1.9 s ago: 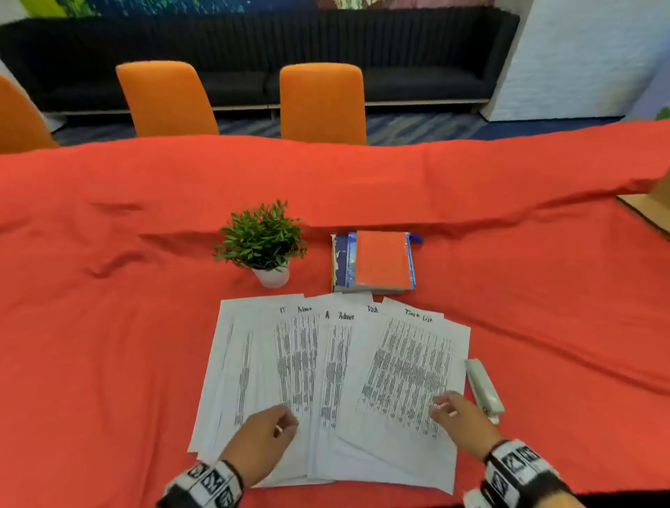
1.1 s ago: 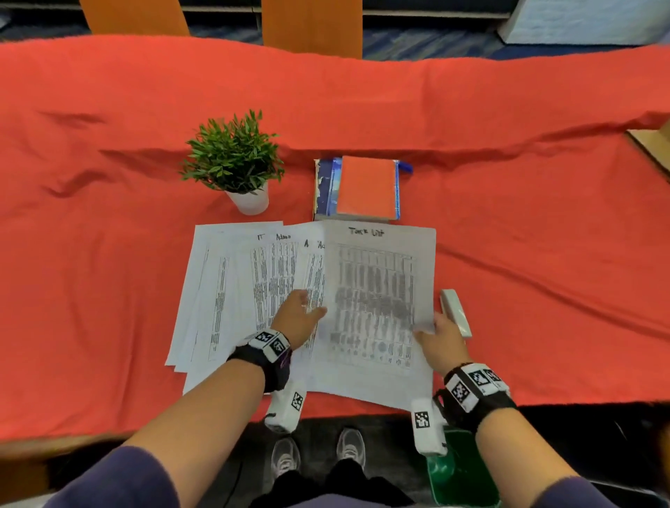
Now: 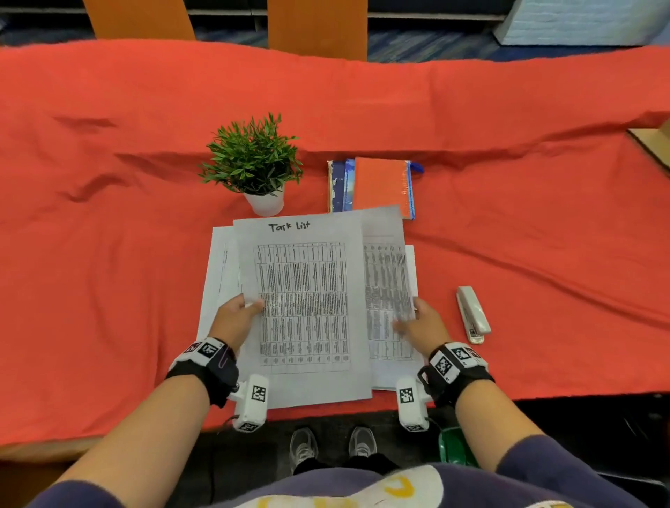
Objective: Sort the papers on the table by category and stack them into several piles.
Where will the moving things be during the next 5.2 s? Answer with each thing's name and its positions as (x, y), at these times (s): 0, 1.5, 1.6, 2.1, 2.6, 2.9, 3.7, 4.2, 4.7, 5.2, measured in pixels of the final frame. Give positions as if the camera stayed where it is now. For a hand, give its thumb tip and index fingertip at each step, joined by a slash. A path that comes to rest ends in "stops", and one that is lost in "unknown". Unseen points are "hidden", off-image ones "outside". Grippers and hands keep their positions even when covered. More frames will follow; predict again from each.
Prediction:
Task List paper stack: (306, 304) (450, 299) (449, 297) (437, 299) (439, 302) (438, 300) (384, 292) (377, 294) (446, 281) (457, 289)
HR paper sheets: hidden hidden hidden hidden hidden hidden hidden hidden (355, 306) (374, 315)
left hand: (265, 300)/(269, 305) (334, 321)/(322, 306) (333, 315)/(337, 306) (327, 324)/(322, 312) (326, 325)/(326, 310) (328, 328)/(333, 307) (339, 312)/(346, 288) (343, 308)/(324, 292) (337, 313)/(317, 300) (346, 313)/(354, 311)
right hand: (395, 323)/(393, 308) (482, 315)/(481, 301) (482, 313)/(479, 299) (473, 311)/(468, 296) (477, 313)/(472, 298) (475, 313)/(470, 296) (416, 292)/(409, 290) (418, 297)/(431, 264) (481, 306)/(479, 287) (490, 312)/(487, 296)

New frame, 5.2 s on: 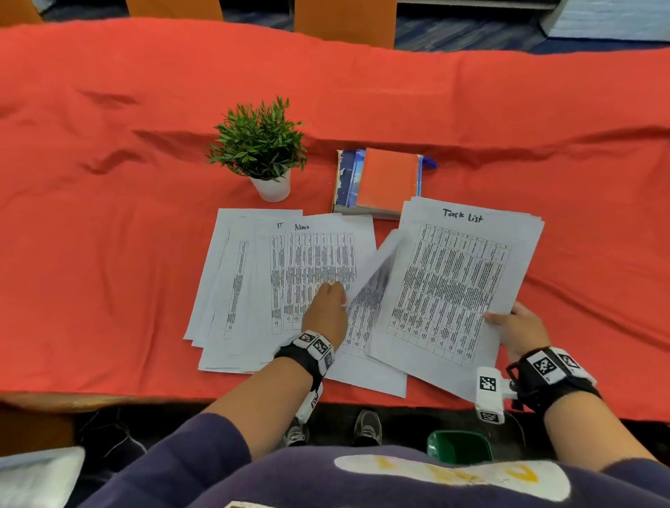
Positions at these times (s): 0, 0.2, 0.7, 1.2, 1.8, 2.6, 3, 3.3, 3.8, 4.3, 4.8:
Task List paper stack: (452, 291) (445, 289) (416, 292) (416, 294) (411, 293) (366, 274) (331, 273) (277, 276) (194, 293) (198, 289) (203, 290)
HR paper sheets: (364, 309) (351, 302) (330, 303) (330, 303) (331, 301) hidden hidden hidden hidden hidden hidden
IT Logs / HR paper sheets: hidden hidden hidden hidden (266, 267) (266, 267) (266, 267) (266, 267) (266, 267) (287, 266) (277, 283)
left hand: (335, 304)/(344, 303) (316, 300)/(315, 298) (308, 314)/(291, 303) (306, 315)/(289, 303) (300, 315)/(311, 289) (301, 290)/(302, 283) (278, 277)/(285, 277) (237, 289)/(235, 279) (160, 315)/(156, 304) (162, 308)/(158, 296) (167, 308)/(164, 297)
right hand: (485, 318)/(483, 301) (477, 314)/(478, 296) (451, 310)/(449, 292) (451, 313)/(451, 295) (447, 311)/(443, 293) (404, 289)/(402, 275) (372, 280)/(384, 255) (341, 273)/(345, 266) (342, 304)/(355, 296) (398, 294)/(392, 285) (365, 292)/(372, 291)

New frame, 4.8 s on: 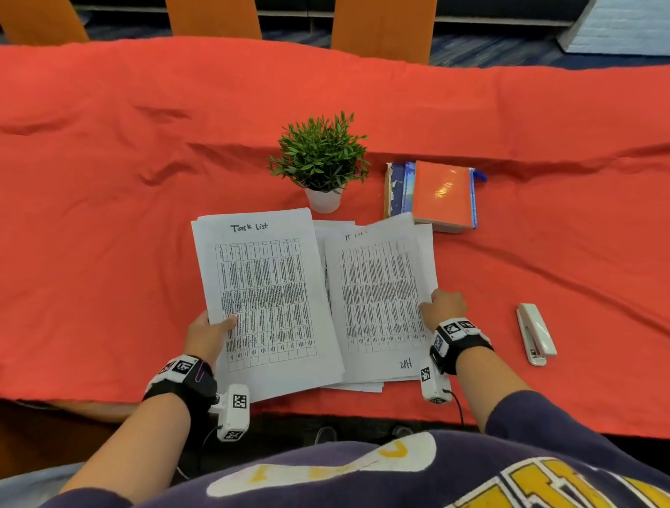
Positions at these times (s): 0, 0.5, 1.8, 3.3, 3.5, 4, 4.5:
Task List paper stack: (267, 301) (265, 302) (288, 296) (343, 282) (363, 268) (398, 230) (393, 258)
left hand: (235, 319)/(230, 307) (233, 320)/(228, 307) (251, 312)/(250, 295) (295, 293)/(294, 276) (307, 285)/(318, 268) (346, 259)/(338, 239) (363, 245)/(346, 229)
right hand: (426, 305)/(432, 304) (437, 299)/(434, 288) (372, 305)/(364, 300) (411, 283)/(409, 281) (408, 290)/(411, 284) (439, 277)/(439, 250) (425, 261)/(429, 242)

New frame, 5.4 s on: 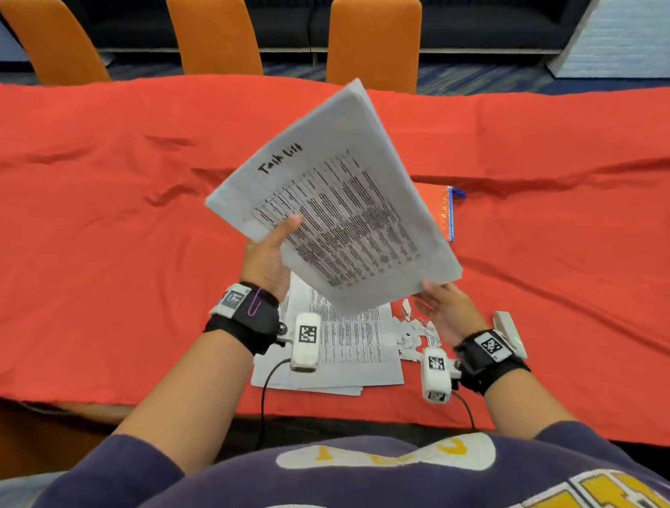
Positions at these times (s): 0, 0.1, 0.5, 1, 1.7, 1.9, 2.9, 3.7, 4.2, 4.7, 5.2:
Task List paper stack: (337, 209) (353, 215) (388, 274) (377, 298) (454, 258) (488, 241) (259, 263) (299, 251) (193, 285) (168, 308) (154, 304)
Task List sheet: (354, 344) (354, 344) (354, 344) (354, 344) (354, 344) (354, 344) (354, 344) (354, 344) (354, 344) (342, 316) (343, 320)
left hand: (304, 221)/(297, 214) (316, 226)/(311, 220) (311, 281)/(309, 269) (315, 301)/(308, 288) (365, 257)/(366, 257) (356, 234)/(347, 228) (299, 266)/(291, 245) (298, 285)/(294, 280) (174, 304)/(163, 308) (155, 319)/(143, 323) (296, 312)/(295, 309)
right hand: (420, 285)/(418, 278) (421, 274)/(416, 261) (449, 275)/(450, 261) (434, 308)/(436, 294) (414, 250)/(414, 205) (431, 230)/(430, 227) (353, 273)/(359, 257) (349, 289)/(358, 294) (372, 315)/(392, 307) (396, 326)/(397, 322) (403, 329)/(403, 318)

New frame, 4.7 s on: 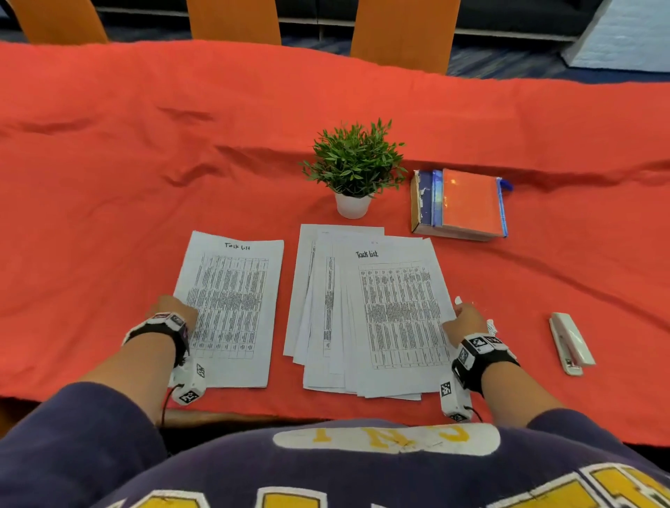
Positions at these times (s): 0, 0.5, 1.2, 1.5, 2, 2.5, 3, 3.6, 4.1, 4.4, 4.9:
Task List paper stack: (225, 307) (252, 313) stops
Task List sheet: (401, 316) (405, 320) (369, 305) (292, 325) (301, 327) (330, 305) (347, 259) hidden hidden hidden hidden
Task List sheet: hidden hidden hidden (382, 322) (416, 312) (448, 271) (408, 292) (343, 310) (277, 322) stops
IT Logs paper stack: hidden hidden hidden hidden hidden (411, 363) (411, 363) (411, 363) (402, 301) (380, 309) (387, 315)
left hand: (193, 314)/(180, 318) (354, 311)/(350, 307) (332, 302)/(331, 302) (255, 333)/(250, 329) (264, 330)/(263, 330) (293, 305)/(293, 303) (365, 291)/(368, 290) (321, 306)/(314, 296) (255, 327)/(247, 316) (252, 327)/(245, 316) (248, 327)/(240, 317)
right hand: (452, 326)/(451, 321) (461, 330)/(459, 317) (434, 311)/(437, 304) (423, 334)/(437, 312) (473, 301)/(469, 302) (503, 271)/(499, 259) (464, 303)/(460, 299) (425, 315)/(440, 304) (446, 303)/(444, 303) (412, 315)/(414, 314) (437, 313)/(430, 310)

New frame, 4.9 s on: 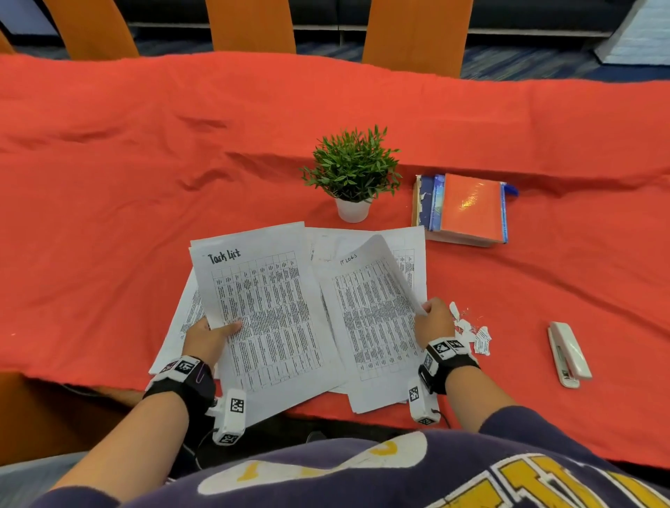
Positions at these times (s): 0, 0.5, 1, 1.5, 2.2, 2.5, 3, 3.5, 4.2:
Task List sheet: (267, 319) (293, 305) (333, 287) hidden hidden hidden hidden hidden hidden
IT Logs paper stack: (375, 317) (431, 283) (442, 262) (407, 286) (436, 263) (430, 276) (497, 263) (478, 292) (477, 301)
IT sheet: hidden (407, 360) (407, 360) (407, 360) (407, 360) (407, 360) (407, 360) (407, 360) (380, 311)
left hand: (241, 323)/(235, 314) (266, 304)/(260, 293) (331, 285)/(328, 270) (346, 250)/(353, 266) (387, 271)/(381, 261) (388, 287)/(381, 270) (337, 323)/(317, 313) (304, 322)/(307, 317) (318, 323)/(317, 305)
right hand: (428, 317)/(421, 314) (472, 301)/(467, 296) (472, 289)/(468, 279) (441, 298)/(441, 281) (456, 292)/(452, 282) (442, 298)/(443, 282) (507, 293)/(508, 285) (494, 314)/(496, 310) (499, 323)/(501, 320)

